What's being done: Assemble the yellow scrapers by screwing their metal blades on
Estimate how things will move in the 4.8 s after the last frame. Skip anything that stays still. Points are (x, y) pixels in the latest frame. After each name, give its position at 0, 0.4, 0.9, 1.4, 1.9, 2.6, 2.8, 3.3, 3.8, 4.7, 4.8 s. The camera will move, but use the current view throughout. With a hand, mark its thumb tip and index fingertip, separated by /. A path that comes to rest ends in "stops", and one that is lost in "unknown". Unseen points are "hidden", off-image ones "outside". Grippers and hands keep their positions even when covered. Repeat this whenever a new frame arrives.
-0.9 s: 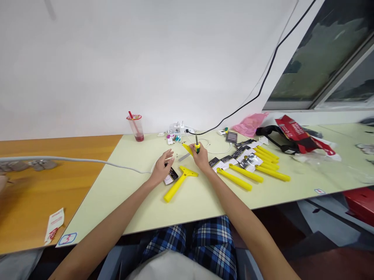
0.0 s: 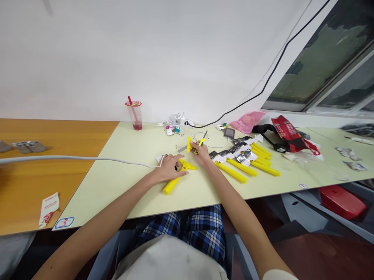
yellow scraper handle: (176, 178) (173, 171) (174, 166) (174, 168) (174, 168) (175, 169) (174, 169) (169, 163) (171, 162) (170, 166) (170, 168)
yellow and green screwdriver: (202, 142) (207, 141) (205, 140) (197, 141) (196, 142) (194, 142) (194, 142) (196, 142) (188, 142) (195, 138) (198, 139)
yellow blade clamp plate: (189, 145) (195, 142) (189, 141) (178, 146) (177, 150) (177, 150) (176, 150) (170, 143) (173, 146) (176, 150) (178, 153)
left hand: (186, 172)/(185, 158) (183, 164)/(184, 155) (181, 154)/(181, 153) (181, 155)/(181, 152) (180, 153)/(181, 152) (180, 153)/(181, 152) (180, 153)/(181, 152) (173, 146)/(174, 145) (175, 148)/(178, 147) (177, 152)/(179, 152) (179, 155)/(181, 155)
right hand: (189, 142)/(197, 145) (196, 138)/(203, 143) (194, 140)/(201, 143) (184, 145)/(193, 147) (182, 146)/(193, 149) (181, 147)/(192, 150) (180, 149)/(191, 150) (189, 147)/(191, 146) (185, 149)/(186, 149) (185, 142)/(191, 146) (184, 143)/(193, 147)

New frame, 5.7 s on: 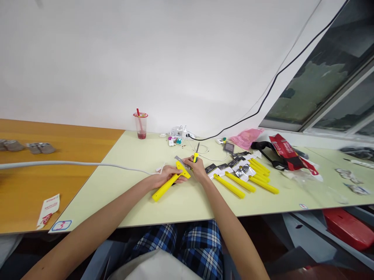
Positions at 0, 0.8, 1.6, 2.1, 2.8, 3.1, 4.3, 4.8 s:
metal scraper blade: (182, 162) (183, 162) (183, 164) (182, 163) (181, 165) (181, 164) (181, 164) (175, 159)
yellow blade clamp plate: (183, 170) (183, 170) (181, 166) (180, 165) (180, 167) (180, 167) (180, 167) (174, 161)
left hand: (184, 171)/(183, 172) (185, 173)/(184, 173) (182, 169)/(182, 168) (180, 167)/(183, 165) (182, 169)/(183, 168) (184, 170)/(184, 168) (183, 168)/(185, 167) (178, 162)/(180, 162)

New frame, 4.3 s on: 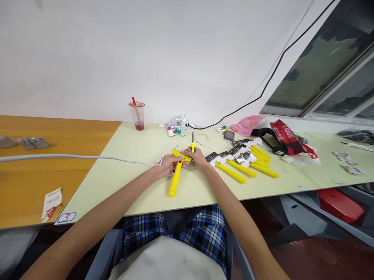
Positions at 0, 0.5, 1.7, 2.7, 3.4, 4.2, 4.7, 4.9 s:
yellow scraper handle: (176, 173) (174, 167) (172, 160) (164, 153) (173, 168) (174, 172) stops
yellow and green screwdriver: (193, 145) (194, 143) (188, 147) (180, 153) (188, 137) (181, 140) (182, 143) (183, 144)
metal scraper blade: (182, 153) (175, 148) (170, 138) (160, 132) (177, 146) (180, 151) stops
yellow blade clamp plate: (181, 156) (175, 150) (170, 141) (159, 135) (176, 150) (179, 154) stops
black and white cardboard sleeve: hidden hidden (166, 167) (169, 162) (187, 168) stops
left hand: (185, 157)/(186, 156) (179, 151)/(181, 151) (173, 143)/(174, 141) (161, 136)/(163, 132) (179, 152)/(179, 150) (181, 155)/(182, 154) stops
right hand: (181, 151)/(192, 153) (184, 149)/(191, 151) (177, 153)/(184, 155) (171, 167)/(173, 157) (180, 145)/(181, 146) (176, 147)/(176, 147) (179, 149)/(181, 150) (180, 150)/(183, 150)

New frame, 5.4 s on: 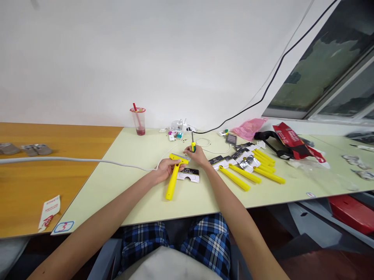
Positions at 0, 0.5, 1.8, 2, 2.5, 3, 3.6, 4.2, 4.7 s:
yellow scraper handle: (174, 177) (173, 177) (174, 176) (174, 176) (174, 176) (173, 176) (185, 174) (177, 153) (173, 169)
yellow and green screwdriver: (193, 145) (199, 147) (197, 148) (196, 148) (196, 148) (196, 148) (225, 145) (223, 156) (196, 148)
metal scraper blade: (180, 156) (180, 156) (178, 155) (178, 155) (178, 155) (177, 155) (190, 147) (171, 132) (173, 148)
yellow blade clamp plate: (179, 159) (179, 159) (177, 158) (177, 158) (177, 157) (177, 157) (189, 151) (171, 136) (173, 150)
left hand: (181, 161)/(182, 161) (181, 161)/(182, 160) (181, 161)/(182, 159) (180, 160)/(183, 159) (180, 161)/(182, 159) (180, 161)/(182, 159) (193, 155)/(193, 155) (176, 137)/(175, 132) (175, 151)/(176, 150)
right hand: (185, 151)/(192, 153) (185, 154)/(195, 154) (181, 154)/(193, 156) (181, 155)/(193, 156) (182, 154)/(194, 156) (182, 155)/(194, 156) (204, 147)/(216, 153) (208, 159)/(218, 163) (188, 149)/(191, 153)

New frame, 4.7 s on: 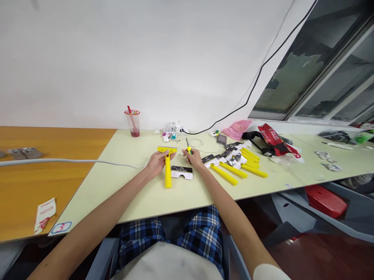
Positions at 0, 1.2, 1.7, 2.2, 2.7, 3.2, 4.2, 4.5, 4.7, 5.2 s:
yellow and green screwdriver: (189, 148) (187, 154) (196, 145) (199, 145) (199, 148) (189, 147) (188, 146) (176, 148) (170, 149) (171, 148)
yellow scraper in cardboard sleeve: (221, 171) (221, 171) (223, 172) (228, 175) stops
left hand: (170, 151)/(170, 149) (173, 155)/(173, 155) (173, 155)/(173, 155) (173, 155)/(173, 155) (174, 155)/(173, 157) (172, 152)/(173, 157) (174, 155)/(173, 157) (175, 155)/(173, 157) (175, 157)/(174, 158) (177, 158)/(175, 160)
right hand: (181, 149)/(184, 153) (182, 154)/(184, 156) (194, 148)/(195, 148) (196, 148)/(197, 151) (197, 150)/(197, 152) (183, 147)/(183, 151) (181, 147)/(182, 150) (171, 150)/(173, 153) (165, 154)/(169, 156) (166, 156)/(169, 156)

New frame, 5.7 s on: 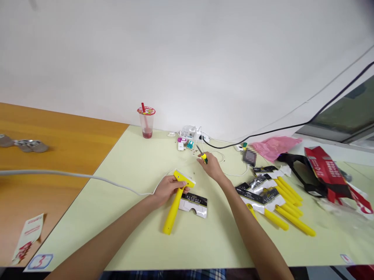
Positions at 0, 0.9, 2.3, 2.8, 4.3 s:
yellow and green screwdriver: (203, 156) (209, 151) (205, 172) (200, 179) (200, 174)
right hand: (197, 159)/(199, 160) (207, 158)/(207, 158) (195, 171)/(199, 174) (189, 181)/(190, 180) (187, 182)/(197, 181)

